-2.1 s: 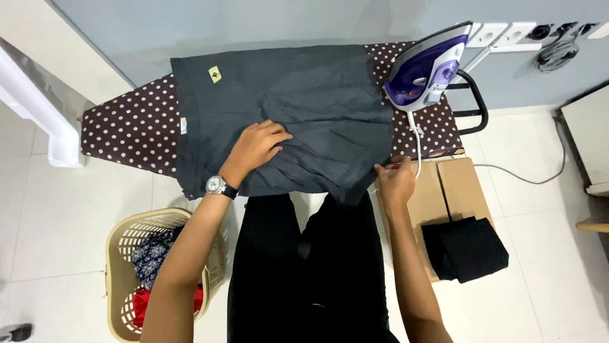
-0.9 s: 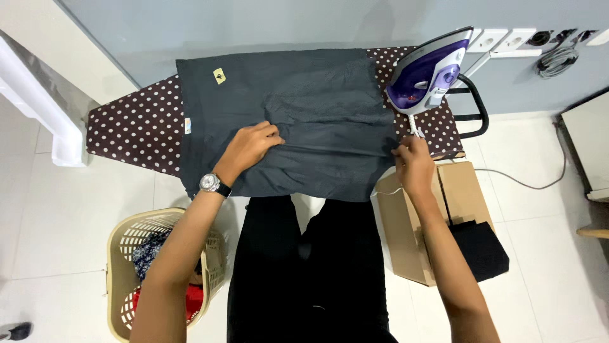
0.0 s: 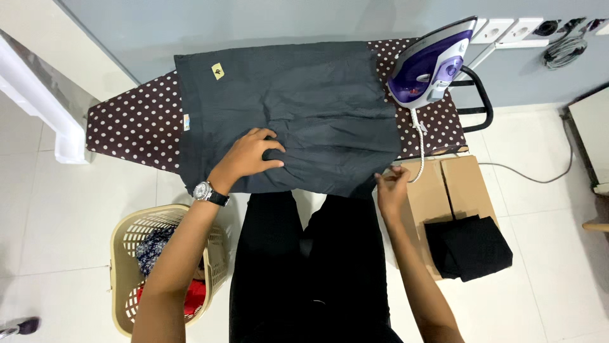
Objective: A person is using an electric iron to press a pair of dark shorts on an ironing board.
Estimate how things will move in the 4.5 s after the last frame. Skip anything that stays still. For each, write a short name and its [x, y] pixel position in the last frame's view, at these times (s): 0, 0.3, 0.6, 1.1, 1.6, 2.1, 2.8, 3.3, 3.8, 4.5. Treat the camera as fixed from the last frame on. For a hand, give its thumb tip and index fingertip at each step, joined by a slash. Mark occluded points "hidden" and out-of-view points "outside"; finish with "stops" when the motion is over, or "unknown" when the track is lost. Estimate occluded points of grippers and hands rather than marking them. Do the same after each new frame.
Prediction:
left hand: [282, 163]/[281, 152] [280, 162]/[280, 155] [277, 161]/[277, 155] [269, 162]/[267, 160] [275, 164]/[276, 147] [284, 161]/[286, 148] [196, 85]/[170, 86] [192, 69]/[179, 82] [195, 72]/[183, 81] [175, 61]/[175, 79]
right hand: [377, 174]/[393, 170] [390, 173]/[400, 170] [404, 163]/[400, 158] [389, 154]/[392, 153] [392, 173]/[394, 171] [373, 176]/[382, 172] [381, 123]/[400, 123] [363, 44]/[383, 53] [357, 53]/[377, 53] [347, 31]/[359, 29]

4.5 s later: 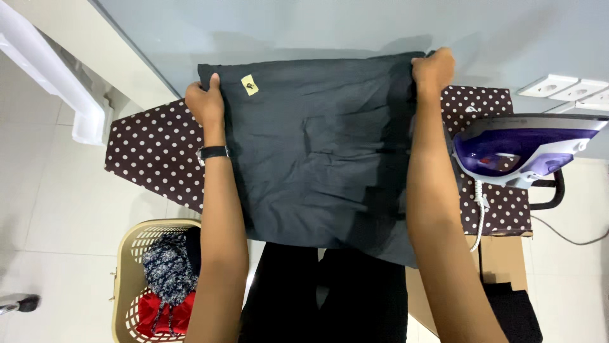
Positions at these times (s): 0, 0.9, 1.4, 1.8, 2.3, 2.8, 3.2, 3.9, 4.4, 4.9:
left hand: [215, 76]/[212, 96] [315, 103]/[312, 102] [314, 96]/[310, 101] [318, 107]/[314, 105] [315, 120]/[313, 123] [315, 125]/[313, 111] [329, 149]/[331, 141] [327, 148]/[329, 147] [318, 141]/[320, 143] [313, 158]/[322, 155]
right hand: [412, 64]/[427, 64] [425, 72]/[421, 72] [418, 75]/[417, 72] [426, 81]/[426, 82] [422, 103]/[420, 95] [423, 94]/[429, 84] [429, 130]/[445, 114] [448, 131]/[455, 116] [444, 127]/[442, 127] [444, 139]/[440, 134]

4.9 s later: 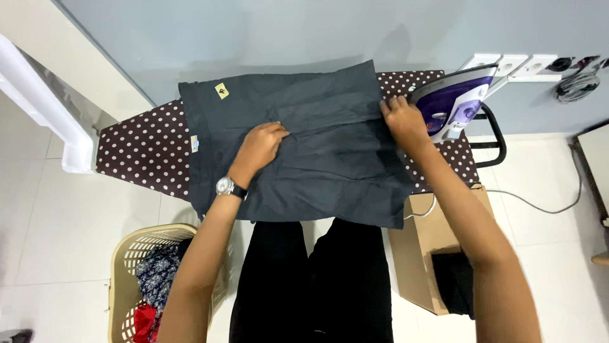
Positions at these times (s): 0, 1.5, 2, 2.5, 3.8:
purple and white electric iron: [452, 103] [332, 109] [359, 107] [373, 106] [288, 122]
left hand: [280, 139]/[287, 136] [244, 153]/[229, 133] [246, 154]/[230, 133] [246, 153]/[230, 131] [242, 157]/[220, 138]
right hand: [390, 113]/[386, 110] [330, 89]/[348, 89] [359, 83]/[378, 86] [372, 81]/[397, 84] [274, 103]/[302, 95]

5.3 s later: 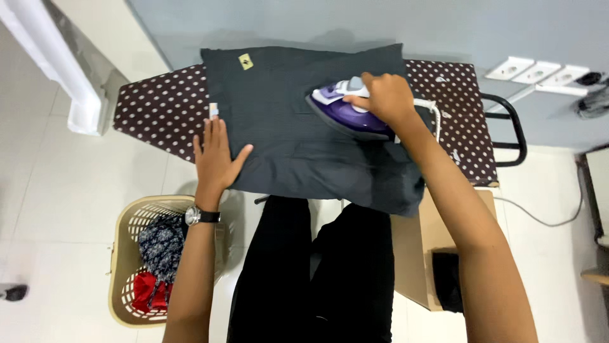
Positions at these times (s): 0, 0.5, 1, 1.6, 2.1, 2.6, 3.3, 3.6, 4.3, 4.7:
purple and white electric iron: [352, 108] [421, 108] [436, 106] [404, 85] [407, 111] [412, 73] [376, 107] [405, 99] [404, 113] [394, 97]
left hand: [254, 148]/[223, 121] [261, 130]/[215, 119] [261, 129]/[221, 111] [265, 137]/[239, 115] stops
right hand: [345, 102]/[365, 84] [418, 88]/[450, 94] [438, 83]/[464, 96] [401, 64]/[427, 68] [407, 88]/[433, 94] [409, 54]/[439, 62] [372, 92]/[399, 90] [404, 78]/[429, 84] [404, 91]/[429, 97] [394, 79]/[418, 82]

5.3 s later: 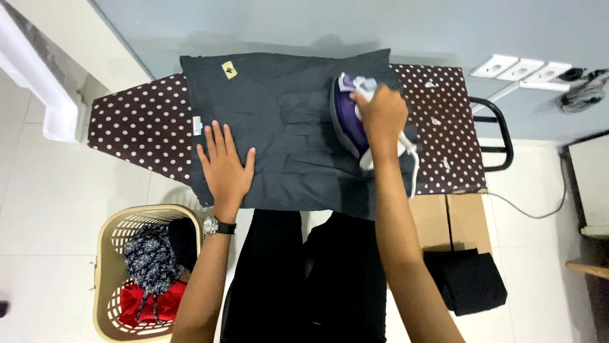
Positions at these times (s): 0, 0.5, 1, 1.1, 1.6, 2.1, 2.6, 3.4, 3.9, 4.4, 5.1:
purple and white electric iron: [357, 116] [332, 122] [305, 110] [302, 107] [275, 111] [249, 128] [257, 137] [385, 131] [458, 97] [476, 89] [476, 102]
left hand: [253, 147]/[226, 125] [252, 146]/[224, 125] [252, 146]/[224, 124] [252, 146]/[224, 125] [251, 146]/[223, 125] [242, 162]/[217, 130] [227, 163]/[209, 131] [253, 159]/[238, 135] [252, 160]/[237, 135] [253, 158]/[238, 133] [227, 123]/[202, 121]
right hand: [350, 95]/[378, 97] [328, 96]/[355, 98] [300, 87]/[328, 87] [299, 86]/[325, 85] [272, 91]/[298, 88] [244, 107]/[271, 98] [246, 129]/[266, 108] [385, 127]/[390, 101] [461, 85]/[479, 90] [464, 107]/[489, 108] [417, 126]/[430, 130]

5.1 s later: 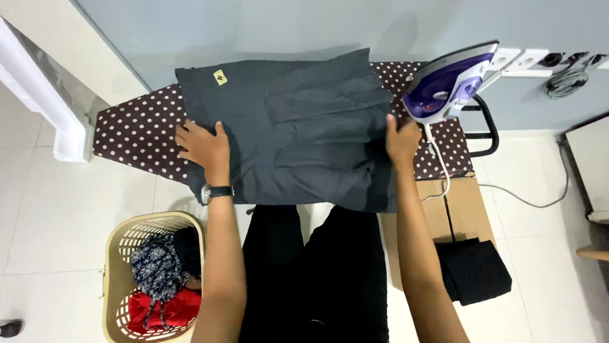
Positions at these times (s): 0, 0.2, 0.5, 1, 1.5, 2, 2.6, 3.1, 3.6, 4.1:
left hand: [219, 124]/[195, 123] [222, 118]/[189, 122] [219, 115]/[202, 119] [202, 89]/[184, 97] [211, 132]/[191, 141] [206, 120]/[199, 129] [210, 120]/[192, 129] [209, 135]/[191, 143] [236, 131]/[217, 108] [280, 120]/[283, 111]
right hand: [397, 114]/[411, 118] [375, 96]/[396, 110] [366, 99]/[381, 104] [362, 54]/[376, 61] [379, 109]/[392, 121] [361, 96]/[381, 103] [378, 88]/[392, 104] [378, 124]/[395, 131] [385, 112]/[401, 105] [392, 94]/[398, 80]

